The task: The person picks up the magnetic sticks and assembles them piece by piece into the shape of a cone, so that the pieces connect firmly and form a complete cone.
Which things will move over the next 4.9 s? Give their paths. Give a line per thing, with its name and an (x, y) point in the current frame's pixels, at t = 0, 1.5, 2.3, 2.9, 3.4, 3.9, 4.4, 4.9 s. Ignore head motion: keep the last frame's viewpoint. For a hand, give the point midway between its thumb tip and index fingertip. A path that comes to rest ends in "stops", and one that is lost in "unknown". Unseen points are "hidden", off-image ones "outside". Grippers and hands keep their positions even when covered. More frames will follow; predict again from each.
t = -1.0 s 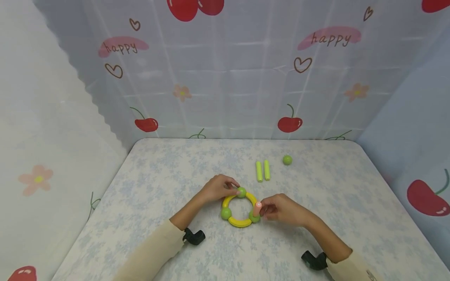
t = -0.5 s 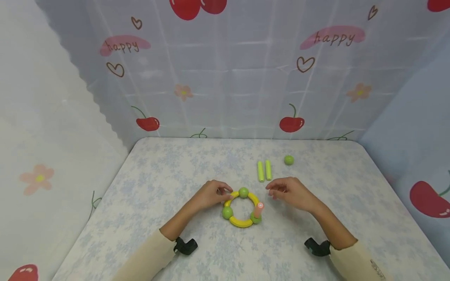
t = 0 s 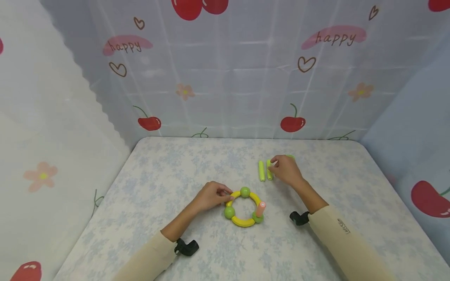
pink magnetic stick: (261, 209) (261, 209) (261, 209) (261, 210) (257, 212) (249, 214) (239, 212) (228, 203)
lime green magnetic stick: (269, 169) (259, 176) (248, 180) (247, 182) (252, 183) (261, 187) (265, 194) (262, 203)
left hand: (236, 196) (237, 196) (237, 196) (236, 202) (234, 200) (235, 196) (238, 192) (244, 189)
right hand: (272, 166) (261, 175) (250, 182) (251, 187) (256, 190) (265, 195) (270, 202) (270, 211)

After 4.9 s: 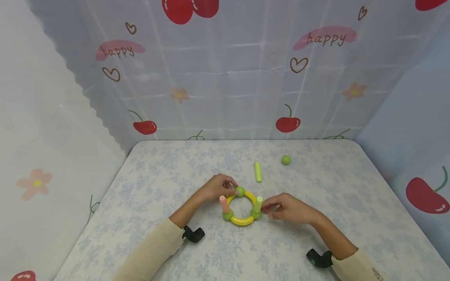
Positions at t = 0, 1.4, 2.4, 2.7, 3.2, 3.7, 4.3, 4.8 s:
lime green magnetic stick: (258, 172) (257, 174) (246, 176) (243, 178) stops
green magnetic ball: (285, 160) (285, 160) (285, 160) (285, 160) (285, 160) (285, 160) (282, 166) (277, 171)
right hand: (266, 212) (261, 178) (248, 180) (245, 184) (249, 182) (275, 160) (281, 167) (277, 171)

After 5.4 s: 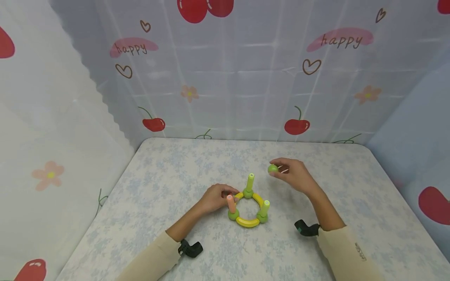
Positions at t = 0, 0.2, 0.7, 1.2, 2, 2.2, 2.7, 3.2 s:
lime green magnetic stick: (250, 183) (250, 183) (250, 183) (250, 184) (249, 186) (248, 188) (247, 192) hidden
green magnetic ball: (273, 169) (268, 169) (258, 169) (254, 173) (251, 175) (249, 179) (246, 186) (244, 187)
right hand: (273, 169) (269, 169) (259, 170) (255, 173) (253, 176) (251, 180) (248, 187) (256, 184)

